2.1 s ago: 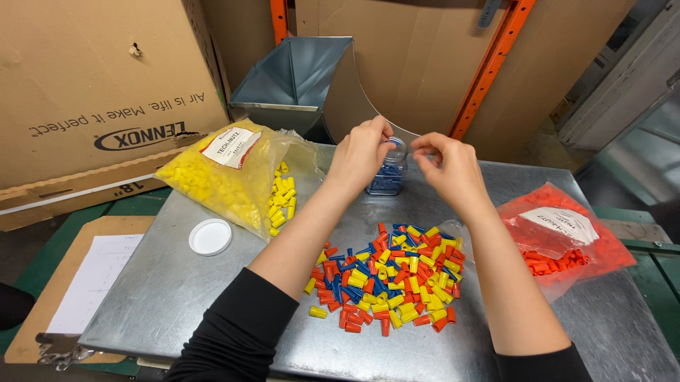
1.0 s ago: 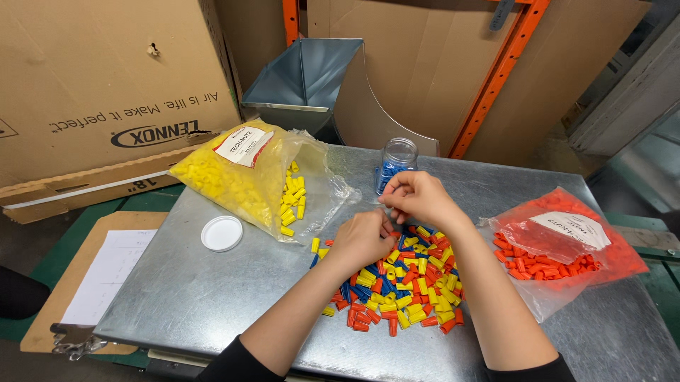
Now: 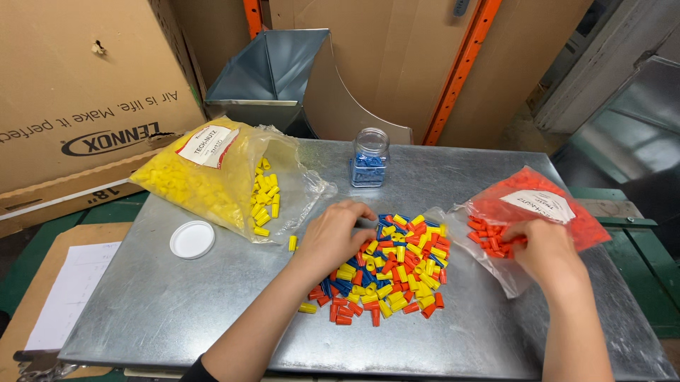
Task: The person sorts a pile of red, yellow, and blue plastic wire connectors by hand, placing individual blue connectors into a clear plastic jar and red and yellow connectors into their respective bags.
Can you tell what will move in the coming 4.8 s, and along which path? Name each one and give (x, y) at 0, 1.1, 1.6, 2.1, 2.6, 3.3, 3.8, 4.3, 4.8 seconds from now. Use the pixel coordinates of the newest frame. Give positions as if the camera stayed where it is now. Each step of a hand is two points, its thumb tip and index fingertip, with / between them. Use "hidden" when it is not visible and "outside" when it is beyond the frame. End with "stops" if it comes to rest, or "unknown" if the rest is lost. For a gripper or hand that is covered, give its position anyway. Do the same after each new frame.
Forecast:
yellow wire connector: hidden hidden hidden (347, 271) (343, 273) (333, 247) hidden hidden hidden
yellow wire connector: hidden hidden hidden hidden hidden hidden hidden (383, 287) (343, 219)
left hand: (378, 234)/(375, 222) (360, 185)/(358, 177) (352, 160)/(354, 146) (348, 256)/(355, 246) (340, 282)/(344, 261) (336, 264)/(332, 250) (281, 206)/(284, 188) (338, 250)/(335, 244) (284, 214)/(264, 200)
right hand: (519, 249)/(499, 246) (407, 218)/(404, 212) (400, 146)/(393, 137) (396, 217)/(382, 211) (357, 201)/(352, 189) (395, 246)/(389, 229) (395, 322)/(388, 299) (385, 283)/(379, 276) (352, 220)/(352, 206)

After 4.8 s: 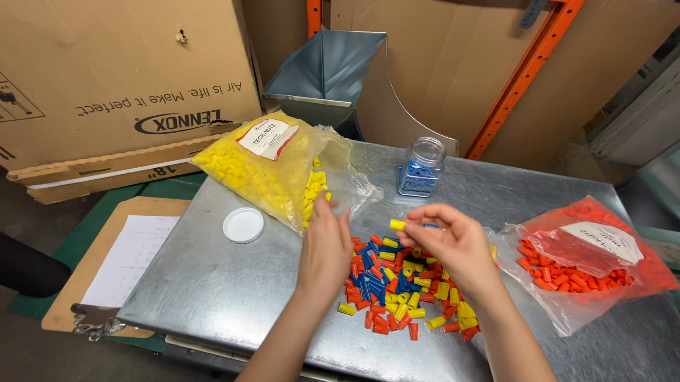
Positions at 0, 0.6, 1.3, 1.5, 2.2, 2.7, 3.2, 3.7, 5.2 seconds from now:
red wire connector: hidden hidden hidden hidden hidden (383, 239) (438, 228) hidden hidden
left hand: (341, 212)/(321, 196) (358, 252)/(360, 240) (339, 242)/(357, 226) (344, 240)/(358, 230) (380, 235)/(375, 217) (365, 239)/(362, 221) (366, 248)/(370, 233) (369, 249)/(377, 244) (366, 245)/(369, 241)
right hand: (407, 227)/(407, 213) (378, 225)/(373, 221) (558, 272)/(551, 265) (560, 268)/(556, 256) (401, 237)/(389, 225) (395, 238)/(387, 225) (437, 242)/(434, 232) (470, 249)/(462, 238) (485, 241)/(482, 238)

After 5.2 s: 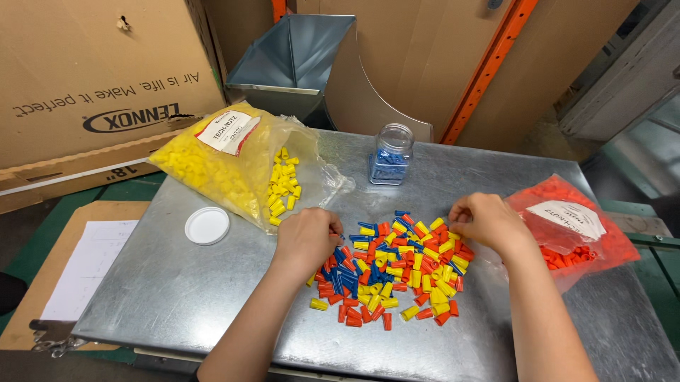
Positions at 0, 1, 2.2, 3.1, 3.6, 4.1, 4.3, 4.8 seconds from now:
blue wire connector: hidden hidden (400, 213) (398, 131) hidden hidden hidden hidden
left hand: (336, 240)/(338, 235) (395, 147)/(395, 136) (367, 220)/(368, 217) (369, 181)/(373, 167) (348, 219)/(361, 203) (373, 177)/(370, 176) (401, 130)/(399, 129) (360, 187)/(364, 175)
right hand: (455, 228)/(452, 224) (457, 232)/(450, 228) (406, 211)/(399, 205) (408, 134)/(400, 125) (409, 144)/(402, 130) (411, 221)/(404, 213) (408, 223)/(406, 221) (421, 187)/(424, 181)

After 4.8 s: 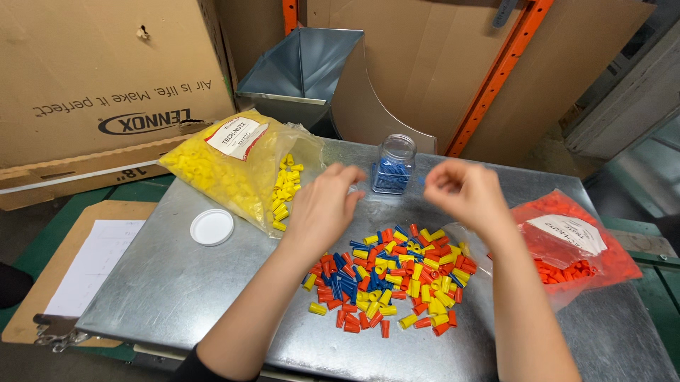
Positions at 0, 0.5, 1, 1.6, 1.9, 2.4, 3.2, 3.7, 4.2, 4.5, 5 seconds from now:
red wire connector: hidden hidden hidden hidden (459, 248) (441, 243) hidden hidden hidden hidden hidden
left hand: (362, 192)/(366, 181) (328, 224)/(340, 216) (385, 214)/(384, 202) (517, 227)/(524, 221) (403, 230)/(398, 217) (352, 253)/(357, 239) (343, 243)/(346, 233) stops
right hand: (422, 195)/(424, 189) (411, 166)/(405, 154) (410, 235)/(405, 223) (480, 276)/(476, 257) (551, 258)/(542, 241) (452, 248)/(441, 240) (549, 259)/(536, 239) (454, 252)/(448, 246) (550, 251)/(538, 232) (455, 259)/(447, 245) (448, 249)/(440, 238)

